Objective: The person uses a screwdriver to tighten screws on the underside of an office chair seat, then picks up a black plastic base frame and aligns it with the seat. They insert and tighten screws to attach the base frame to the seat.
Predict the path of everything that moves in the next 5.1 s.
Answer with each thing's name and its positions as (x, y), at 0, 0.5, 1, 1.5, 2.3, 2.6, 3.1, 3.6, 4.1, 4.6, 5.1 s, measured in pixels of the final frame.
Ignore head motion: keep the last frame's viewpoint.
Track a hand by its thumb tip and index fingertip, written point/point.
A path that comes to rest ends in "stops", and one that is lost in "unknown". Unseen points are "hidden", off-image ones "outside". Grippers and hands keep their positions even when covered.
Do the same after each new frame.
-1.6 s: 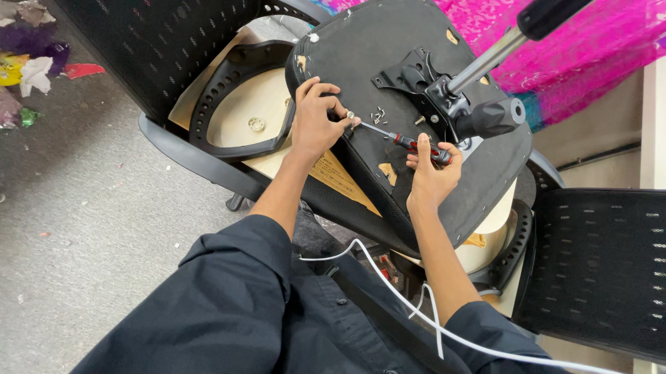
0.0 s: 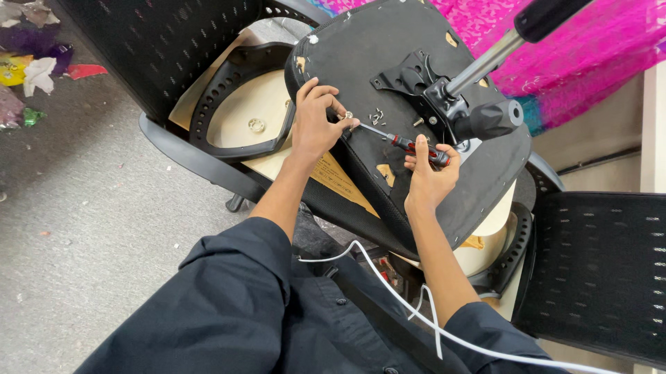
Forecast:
red and black screwdriver: (404, 143) (404, 142) (405, 142) (404, 141) (405, 141) (405, 141) (406, 143) (407, 142) (409, 144) (425, 154) (419, 190)
long silver bolt: (349, 115) (349, 115) (350, 115) (349, 114) (350, 114) (350, 112) (352, 115) (356, 114) (357, 113) (362, 100) (404, 135)
left hand: (356, 124)/(343, 118) (351, 123)/(343, 121) (350, 124)/(351, 117) (356, 122)/(345, 122) (343, 118)/(346, 116) (351, 122)/(345, 105) (345, 120)/(348, 116) (351, 123)/(353, 112) (354, 120)/(354, 116) (362, 105)/(360, 96) (397, 131)/(403, 125)
right hand: (423, 139)/(437, 144) (423, 138)/(437, 144) (423, 137)/(437, 143) (424, 136)/(437, 143) (424, 136)/(438, 142) (424, 136)/(437, 143) (424, 138)/(437, 145) (426, 138)/(439, 144) (427, 139)/(440, 145) (465, 142)/(456, 146) (418, 137)/(407, 145)

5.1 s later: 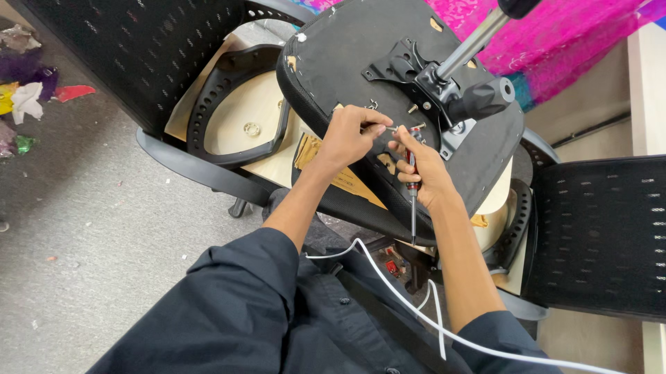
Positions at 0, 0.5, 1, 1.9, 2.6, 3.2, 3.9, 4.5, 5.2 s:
red and black screwdriver: (413, 183) (424, 181) (426, 180) (421, 184) (421, 201) (409, 223) (422, 276) (481, 300) (507, 288)
long silver bolt: (392, 129) (407, 140) (405, 127) (403, 108) stops
black plastic perforated frame: (514, 231) (514, 231) (514, 231) (514, 231) (514, 231) (514, 231) (514, 231) (521, 268) (571, 264)
left hand: (383, 127)/(389, 120) (351, 121)/(357, 116) (353, 130)/(356, 127) (354, 137)/(357, 130) (346, 157)/(315, 116) (356, 207)/(336, 187) (377, 258)/(370, 245) (440, 270)/(430, 268) (489, 278)/(480, 271)
right hand: (405, 130)/(395, 139) (411, 138)/(412, 140) (410, 141)/(414, 134) (415, 149)/(417, 147) (416, 168)/(421, 161) (400, 188)/(404, 182) (436, 233)/(427, 238) (495, 283)/(499, 287) (515, 273)/(523, 281)

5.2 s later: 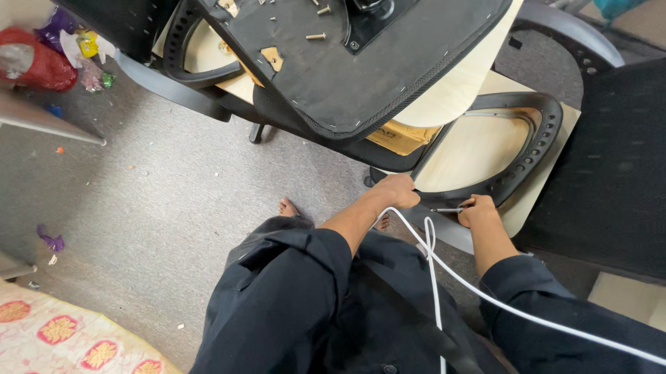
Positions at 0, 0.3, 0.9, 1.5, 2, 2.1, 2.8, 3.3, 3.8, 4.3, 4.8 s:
red and black screwdriver: (463, 210) (456, 213) (451, 212) (446, 215) (441, 219) (437, 219) (438, 221) (433, 196) (399, 161) (351, 128) (344, 134)
black plastic perforated frame: (522, 169) (518, 160) (495, 156) (471, 159) (476, 154) (480, 150) (478, 123) (423, 98) (357, 75) (281, 52) (276, 53)
left hand: (412, 199)/(410, 194) (416, 189)/(414, 174) (411, 188)/(404, 174) (422, 190)/(391, 185) (393, 190)/(386, 182) (385, 191)/(379, 181) (402, 164)/(388, 151) (308, 122)/(304, 115) (234, 117)/(236, 107) (169, 103)/(185, 112) (179, 110)/(152, 113)
right hand: (474, 193)/(478, 200) (459, 196)/(463, 202) (454, 193)/(460, 201) (450, 189)/(454, 196) (444, 194)/(451, 202) (440, 193)/(449, 201) (439, 198)/(445, 200) (426, 178)/(429, 168) (379, 146)/(384, 127) (321, 103)/(329, 97) (306, 90)/(316, 81)

